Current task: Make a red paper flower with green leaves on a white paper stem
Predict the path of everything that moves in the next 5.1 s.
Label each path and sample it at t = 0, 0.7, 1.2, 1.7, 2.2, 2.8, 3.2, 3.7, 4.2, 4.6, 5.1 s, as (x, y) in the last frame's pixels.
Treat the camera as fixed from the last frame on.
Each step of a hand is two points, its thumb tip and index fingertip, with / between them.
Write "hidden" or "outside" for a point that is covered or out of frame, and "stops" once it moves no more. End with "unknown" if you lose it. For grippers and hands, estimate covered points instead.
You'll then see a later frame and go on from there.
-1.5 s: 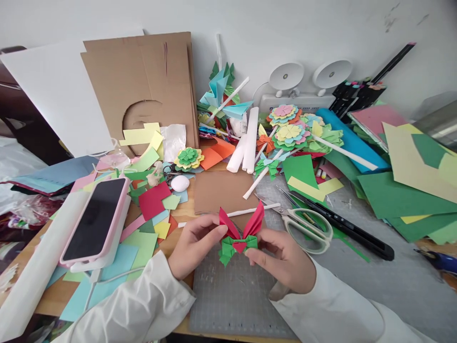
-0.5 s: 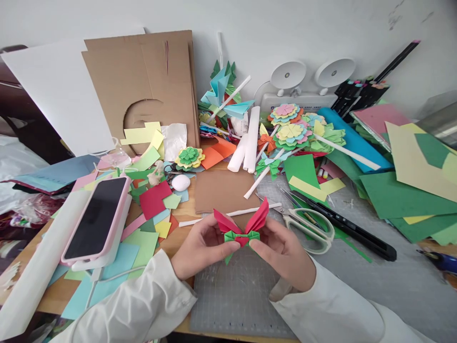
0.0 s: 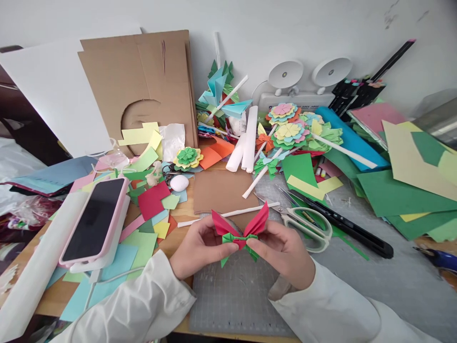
red and green folded paper flower: (240, 235) (239, 233) (236, 229) (238, 226) (236, 222) (234, 220) (233, 220) (234, 220) (251, 207) (281, 200) (246, 222)
white rolled paper stem: (231, 213) (231, 213) (231, 213) (231, 213) (231, 213) (231, 213) (231, 213) (231, 213) (231, 213) (232, 208) (241, 234)
left hand: (239, 249)/(234, 239) (239, 242)/(237, 241) (239, 236)/(236, 237) (238, 235)/(235, 238) (237, 230)/(236, 233) (235, 228)/(233, 231) (233, 225)/(231, 232) (233, 226)/(229, 236) (223, 216)/(226, 208) (213, 216)/(214, 224) (241, 239)/(240, 250)
right hand: (248, 240)/(248, 240) (246, 236)/(243, 236) (241, 233)/(240, 234) (242, 231)/(240, 233) (242, 228)/(241, 230) (239, 228)/(238, 223) (240, 225)/(239, 223) (239, 228)/(235, 223) (263, 211)/(256, 205) (295, 206)/(283, 204) (258, 225)/(246, 214)

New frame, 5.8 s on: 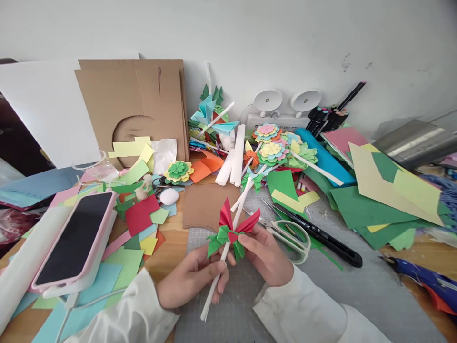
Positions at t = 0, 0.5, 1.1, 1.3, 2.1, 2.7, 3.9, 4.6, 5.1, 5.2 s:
red and green folded paper flower: (232, 232) (225, 242) (224, 243) (223, 245) (228, 239) (239, 239) (225, 296) stops
white rolled paper stem: (226, 249) (225, 256) (222, 259) (222, 259) (223, 252) (180, 211) (229, 297) (232, 296) (226, 280) (228, 273)
left hand: (228, 261)/(231, 265) (218, 248)/(220, 238) (221, 246)/(221, 243) (221, 246)/(219, 244) (225, 260)/(224, 247) (179, 230)/(180, 218) (197, 277)/(218, 285) (214, 274)/(233, 288) (200, 260)/(221, 248) (207, 261)/(226, 243)
right hand: (240, 235)/(234, 235) (233, 244)/(228, 236) (228, 248)/(225, 242) (228, 247)/(225, 243) (236, 240)/(231, 234) (243, 244)/(241, 236) (272, 234)/(268, 228) (270, 233)/(267, 227) (276, 223)/(277, 218) (277, 222)/(278, 216)

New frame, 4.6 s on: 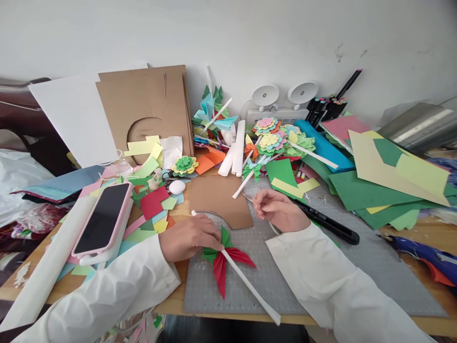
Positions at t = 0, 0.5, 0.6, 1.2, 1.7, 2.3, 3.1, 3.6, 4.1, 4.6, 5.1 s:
red and green folded paper flower: (224, 256) (224, 256) (224, 256) (220, 224) (208, 212) (214, 222) stops
white rolled paper stem: (232, 263) (226, 249) (229, 246) (184, 183) (165, 189) (203, 211) (206, 213) (212, 221) stops
left hand: (216, 244)/(232, 256) (204, 233)/(221, 223) (210, 234)/(226, 221) (203, 210)/(197, 221) (191, 205)/(187, 215) (197, 226)/(189, 234) (196, 231)/(199, 226) (198, 235)/(204, 234) (198, 232)/(210, 231) stops
right hand: (264, 209)/(262, 204) (271, 202)/(271, 197) (272, 201)/(273, 195) (274, 194)/(286, 202) (238, 228)/(229, 219) (239, 218)/(239, 221) (237, 220)/(238, 224) (249, 218)/(236, 215) (243, 220)/(227, 211) stops

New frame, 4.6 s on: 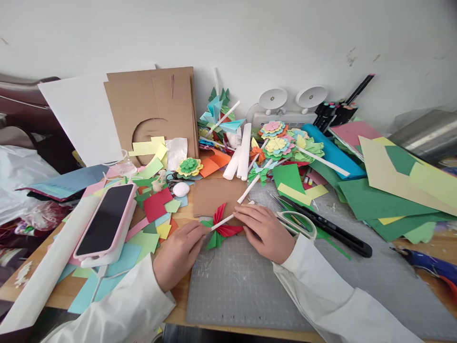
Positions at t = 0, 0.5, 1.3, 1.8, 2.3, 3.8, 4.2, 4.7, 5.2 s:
red and green folded paper flower: (219, 229) (219, 229) (219, 229) (219, 229) (219, 229) (228, 229) (226, 233) (207, 222) (224, 237)
white rolled paper stem: (218, 225) (217, 224) (216, 224) (218, 224) (221, 220) (222, 240) (219, 242) (200, 224) (222, 223)
left hand: (205, 235)/(213, 234) (205, 235)/(212, 234) (204, 235)/(210, 234) (218, 244)/(209, 241) (212, 236)/(212, 241) (227, 241)/(225, 228) (224, 241)/(222, 237) (205, 225)/(202, 230) (208, 239)/(219, 234)
right hand: (248, 226)/(232, 214) (247, 226)/(231, 214) (248, 225)/(231, 215) (248, 225)/(231, 214) (252, 221)/(234, 210) (236, 229)/(240, 241) (229, 237)/(238, 249) (303, 240)/(293, 242) (304, 196)/(302, 191)

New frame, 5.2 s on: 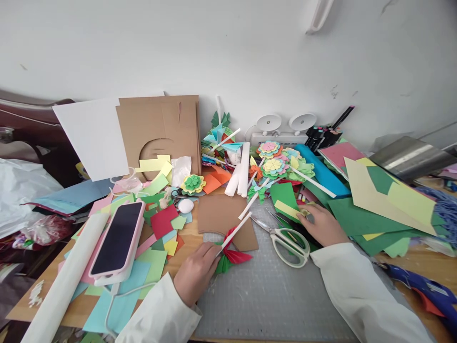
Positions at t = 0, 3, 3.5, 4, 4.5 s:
white rolled paper stem: (227, 240) (219, 223) (214, 217) (209, 212) (217, 228)
blue hot glue gun: (428, 288) (428, 288) (417, 258) (408, 232) (295, 235)
yellow paper strip: (288, 211) (272, 240) stops
left hand: (215, 256)/(225, 251) (216, 249)/(213, 256) (208, 244)/(203, 251) (206, 223)/(208, 230) (210, 236)/(209, 247)

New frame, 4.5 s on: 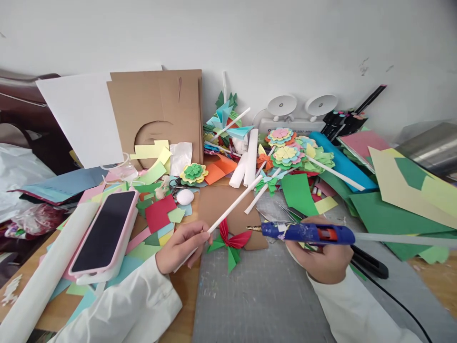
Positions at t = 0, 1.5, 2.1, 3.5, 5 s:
blue hot glue gun: (308, 233) (276, 235) (264, 236) (263, 239) (264, 242)
left hand: (210, 231)/(208, 245) (213, 253)/(204, 268) (211, 257)/(209, 270) (211, 258)/(207, 273) (212, 259)/(208, 274)
right hand: (286, 228)/(298, 230) (277, 234)/(283, 226) (274, 236)/(273, 226) (273, 236)/(270, 229) (272, 237)/(270, 234)

